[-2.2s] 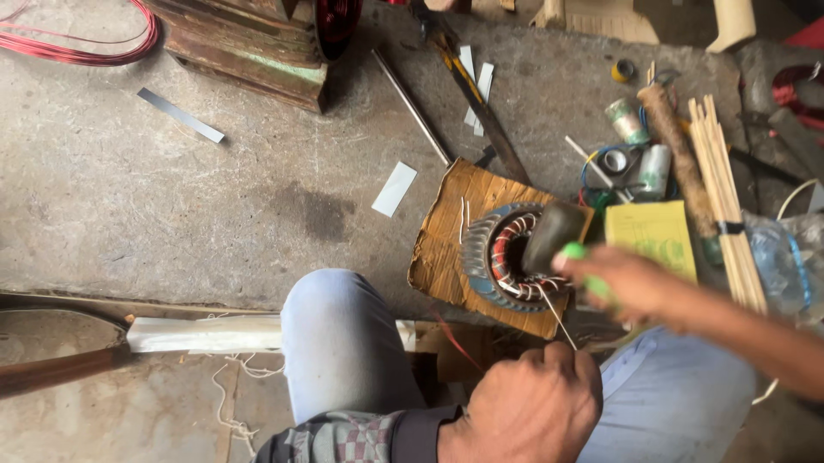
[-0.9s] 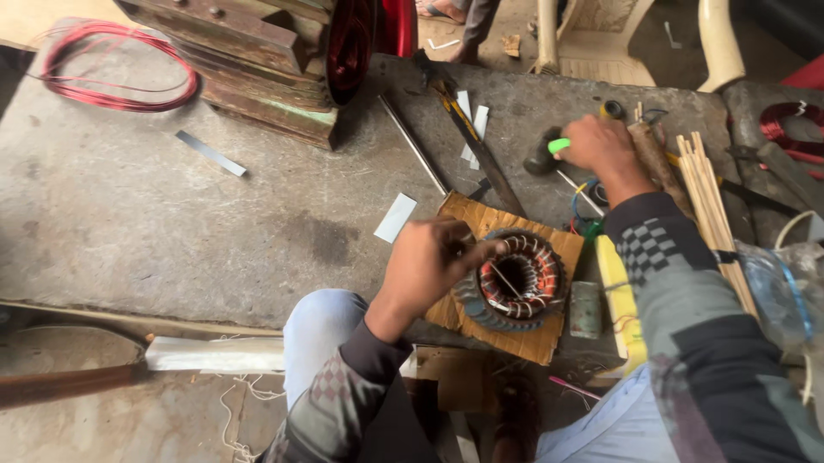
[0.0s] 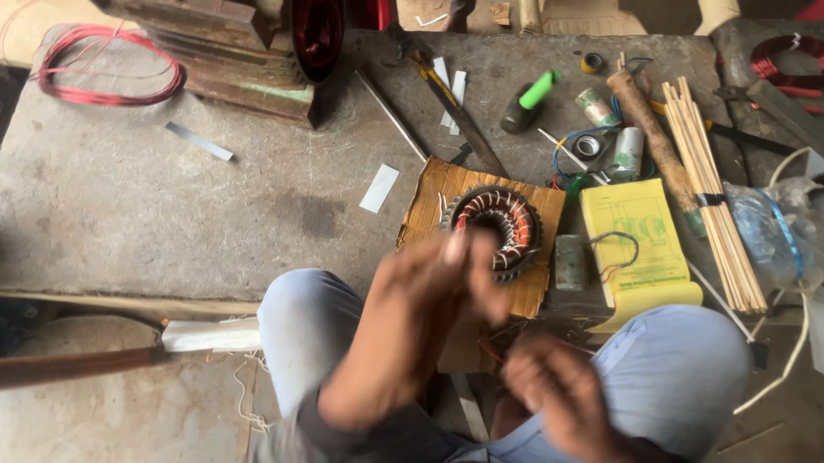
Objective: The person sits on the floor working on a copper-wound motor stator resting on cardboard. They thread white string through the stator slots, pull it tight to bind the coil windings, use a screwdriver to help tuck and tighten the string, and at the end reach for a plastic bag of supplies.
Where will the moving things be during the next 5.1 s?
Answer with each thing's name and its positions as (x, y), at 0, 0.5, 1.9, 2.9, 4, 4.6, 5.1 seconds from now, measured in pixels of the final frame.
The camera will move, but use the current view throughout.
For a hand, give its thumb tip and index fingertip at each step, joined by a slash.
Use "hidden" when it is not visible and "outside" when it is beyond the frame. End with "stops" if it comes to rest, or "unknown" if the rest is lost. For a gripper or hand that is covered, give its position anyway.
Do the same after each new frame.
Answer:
copper-wound motor stator: (493, 231) (493, 231) (493, 231) (493, 231) (480, 225) (485, 203) (498, 218)
white binding string: (508, 175) (544, 142) (513, 146) (499, 144) (501, 191) (504, 197) (507, 203)
thin copper wire needle: hidden (586, 222) (556, 197) hidden (537, 237) hidden hidden
left hand: (451, 253)/(482, 268) (534, 119)/(525, 94) (495, 85)/(478, 129) (496, 89)/(489, 128) (457, 136)/(491, 115) (533, 221)/(514, 182) (531, 249)/(509, 255)
right hand: (521, 355)/(512, 349) (584, 263)/(580, 261) (543, 239)/(541, 237) (552, 255)/(546, 245) (508, 228)/(500, 230) unknown

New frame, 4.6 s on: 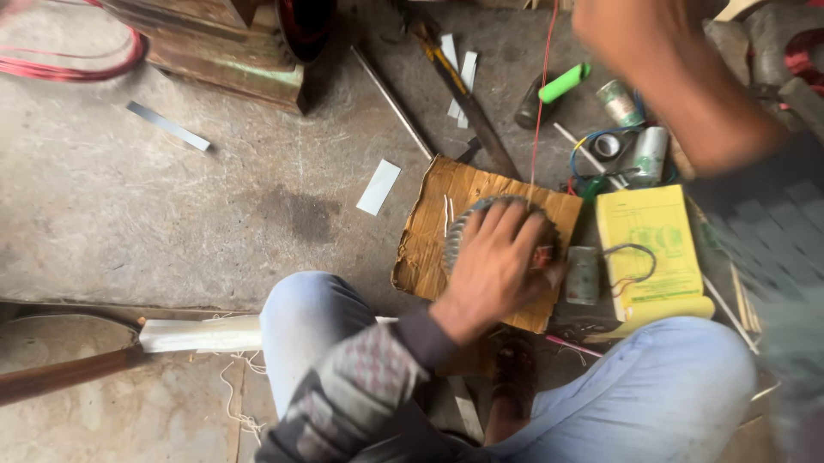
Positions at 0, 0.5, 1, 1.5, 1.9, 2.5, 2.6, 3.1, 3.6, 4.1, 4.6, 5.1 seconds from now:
copper-wound motor stator: (502, 242) (522, 259) (521, 261) (509, 256) (504, 253) (501, 253) (506, 254) (510, 252) (508, 251) (496, 248) (519, 250) (495, 245)
white binding string: (522, 231) (526, 240) (531, 249) (504, 229) (505, 219) (504, 238) (507, 258) (484, 235) (492, 230) (500, 224) (542, 193) (501, 243)
left hand: (559, 267)/(539, 221) (553, 297)/(526, 301) (551, 302)/(538, 287) (545, 308)/(531, 287) (539, 313)/(534, 289) (539, 324)/(525, 278) (533, 325)/(524, 279) (521, 272)/(473, 217) (528, 236)/(473, 182) (510, 248)/(443, 197) (541, 206)/(531, 211) (530, 224)/(479, 214)

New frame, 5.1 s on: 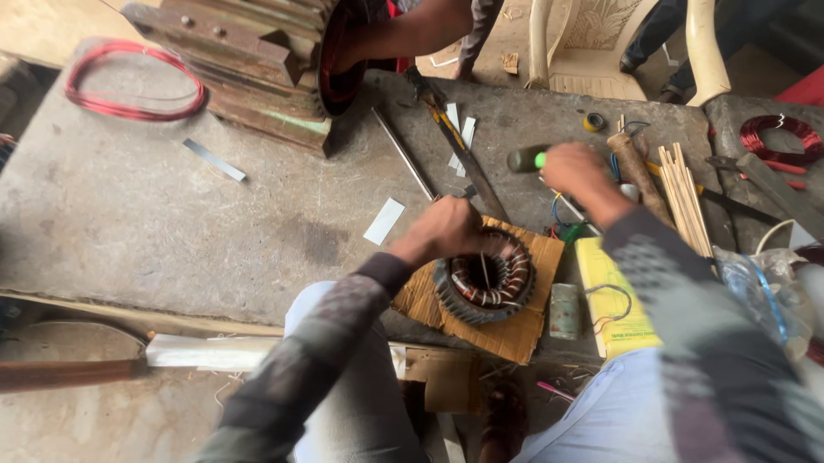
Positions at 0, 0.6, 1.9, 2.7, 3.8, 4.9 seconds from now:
green-handled mallet: (537, 159) (523, 294) (560, 261) (527, 272) (514, 238) (527, 150)
white binding string: (484, 268) (482, 254) (486, 321) (475, 321) (475, 317) (454, 310)
left hand: (507, 250)/(467, 243) (469, 188)/(455, 239) (472, 314)/(452, 340) (410, 323)/(438, 339) (420, 326)/(444, 341) (417, 296)/(433, 326)
right hand: (541, 169)/(550, 162) (534, 304)/(534, 325) (548, 241)/(526, 272) (509, 273)/(510, 302) (502, 275)/(522, 266) (527, 156)/(551, 150)

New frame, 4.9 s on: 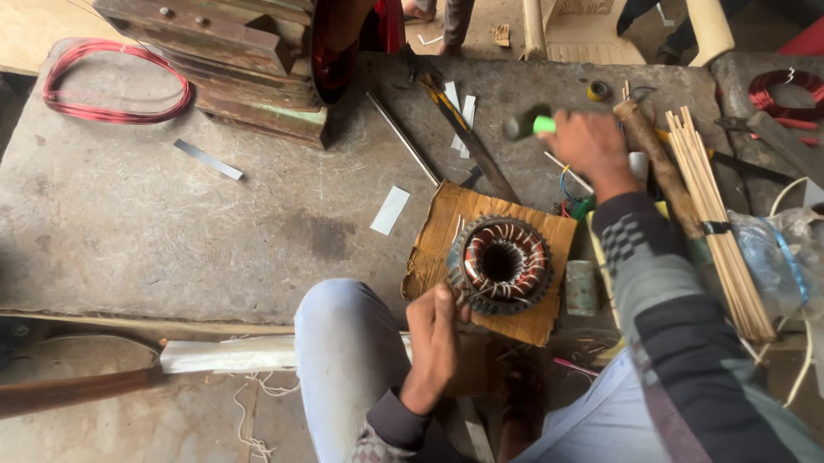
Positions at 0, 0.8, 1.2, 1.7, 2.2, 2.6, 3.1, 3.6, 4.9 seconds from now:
green-handled mallet: (536, 125) (520, 139) stops
green-handled screwdriver: (583, 206) (583, 206) (583, 206) (583, 206) (583, 206) (596, 199) (660, 280) (590, 380) (600, 380)
white binding string: (474, 296) (432, 283) (409, 286) stops
thin copper wire needle: hidden (542, 300) (531, 306) (526, 305) (523, 303) hidden hidden hidden hidden
left hand: (442, 287)/(459, 314) (398, 294)/(360, 282) (437, 315)/(395, 277) (495, 298)/(484, 285) (519, 315)/(509, 306) (523, 328)/(512, 326) (583, 353)/(573, 340) (558, 324)/(563, 320) (576, 335)/(578, 336)
right hand: (537, 131)/(562, 123) (533, 307)/(535, 293) (548, 314)/(547, 308) (541, 313)/(550, 303) (548, 307)/(554, 296) (580, 200)/(597, 215) (677, 310)/(651, 323) (628, 417)/(619, 410) (633, 407)/(635, 405)

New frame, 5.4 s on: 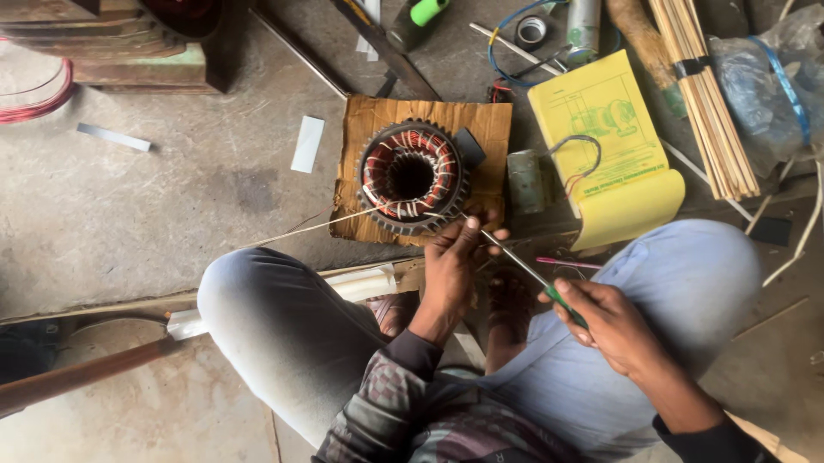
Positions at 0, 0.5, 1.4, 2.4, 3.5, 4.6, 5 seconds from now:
copper-wound motor stator: (413, 176) (413, 176) (413, 176) (413, 176) (423, 166) (421, 147) (411, 152)
green-handled screwdriver: (534, 275) (533, 276) (535, 272) (530, 255) (448, 291) (512, 250) (477, 289)
left hand: (469, 220)/(483, 211) (469, 223)/(478, 213) (463, 225)/(471, 211) (478, 228)/(483, 212) (354, 148)/(372, 142) (445, 204)/(360, 135) (421, 207)/(344, 117)
right hand: (562, 286)/(544, 304) (560, 287)/(544, 300) (550, 294)/(538, 298) (546, 267)/(565, 298) (478, 304)/(474, 333) (526, 259)/(519, 284) (486, 301)/(475, 313)

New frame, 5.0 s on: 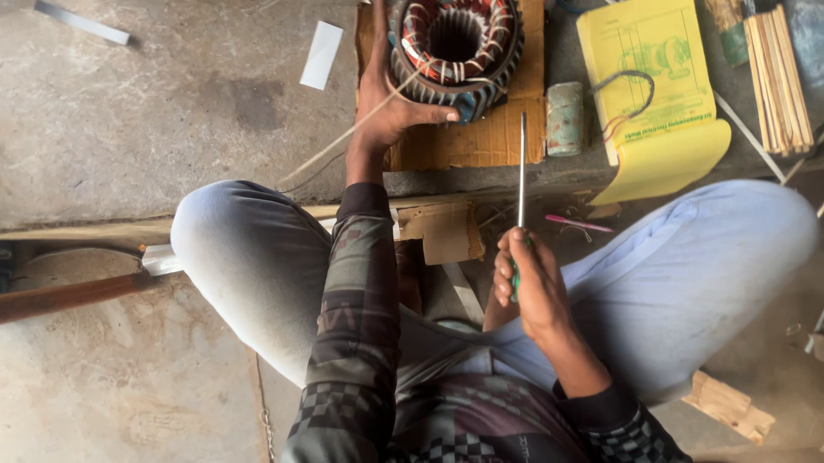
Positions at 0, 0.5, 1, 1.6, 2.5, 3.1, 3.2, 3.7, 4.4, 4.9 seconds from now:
green-handled screwdriver: (520, 212) (504, 207) (496, 192) (472, 134) (475, 170) (484, 165) (487, 166) (471, 124) (496, 120) (497, 118)
left hand: (460, 120)/(380, 0) (499, 156)/(460, 128) (505, 140)/(497, 125) (482, 150)/(471, 139) (497, 132)/(490, 116) (497, 132)/(489, 118) (500, 133)/(491, 118) (497, 137)/(483, 113) (456, 110)/(391, 81) (474, 105)/(386, 70)
right hand: (520, 232)/(503, 247) (509, 223)/(494, 231) (501, 208)/(488, 226) (413, 208)/(425, 193) (478, 182)/(454, 211) (487, 180)/(467, 217) (493, 180)/(476, 221) (413, 193)/(421, 176) (500, 106)/(473, 144) (483, 131)/(491, 134)

